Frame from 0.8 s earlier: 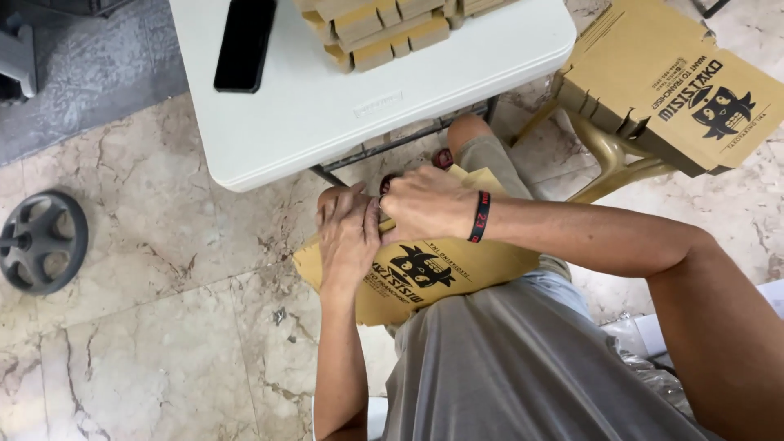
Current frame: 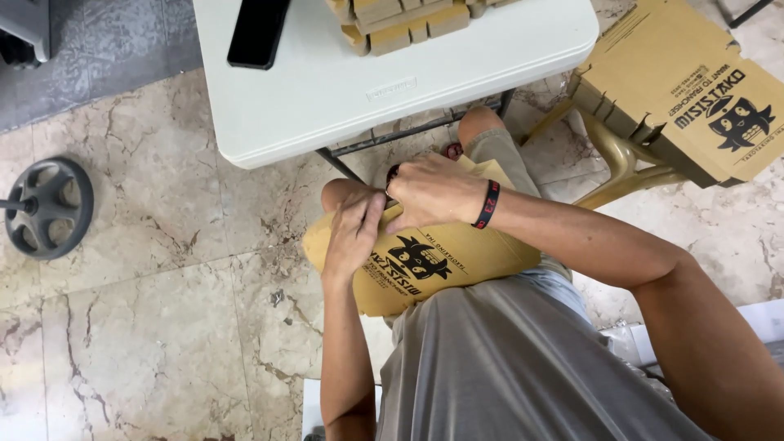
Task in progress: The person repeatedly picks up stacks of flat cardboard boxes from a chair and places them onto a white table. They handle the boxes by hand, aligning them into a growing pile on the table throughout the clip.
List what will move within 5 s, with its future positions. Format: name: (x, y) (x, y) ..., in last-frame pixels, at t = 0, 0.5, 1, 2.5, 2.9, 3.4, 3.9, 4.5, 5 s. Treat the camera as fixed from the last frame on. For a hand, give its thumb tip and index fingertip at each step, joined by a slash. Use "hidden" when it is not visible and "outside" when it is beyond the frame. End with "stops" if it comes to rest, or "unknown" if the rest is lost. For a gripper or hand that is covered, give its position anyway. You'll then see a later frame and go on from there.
stack of flat printed cardboard boxes: (423, 245) (423, 242) (416, 245) (426, 258) (439, 256) (443, 262) (442, 254) stops
left hand: (382, 193)/(387, 214) (426, 267)/(443, 237) (467, 312)/(468, 291) (355, 211)/(362, 243) (348, 220)/(356, 251) stops
right hand: (386, 233)/(415, 209) (391, 232)/(420, 205) (394, 230)/(429, 197) (441, 275)/(424, 214) (499, 250)/(482, 235) (495, 252)/(500, 256) (485, 226)/(464, 222) (489, 246)/(468, 224) (486, 241)/(460, 224)

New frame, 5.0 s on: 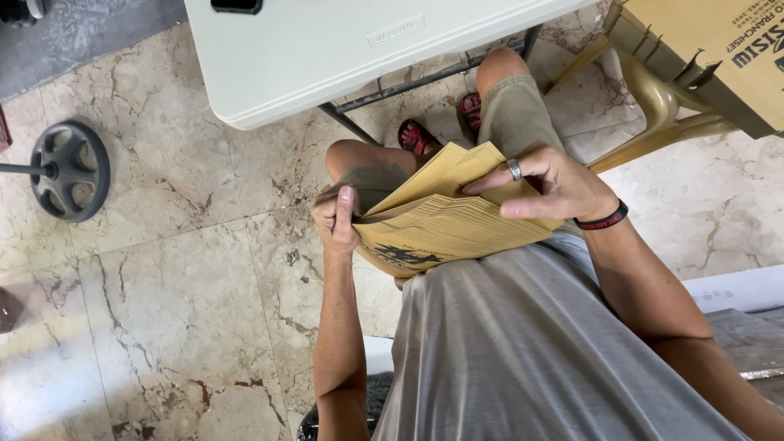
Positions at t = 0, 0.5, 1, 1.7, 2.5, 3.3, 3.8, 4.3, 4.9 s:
stack of flat printed cardboard boxes: (448, 217) (447, 217) (444, 215) (443, 215) (442, 215) (439, 213) (429, 212) stops
right hand: (495, 211)/(468, 192) (491, 208)/(473, 187) (488, 218)/(463, 182) (486, 199)/(465, 187) (479, 197)/(459, 167) (474, 210)/(457, 179) (473, 181)/(441, 173) (460, 213)/(439, 168) (468, 207)/(428, 188)

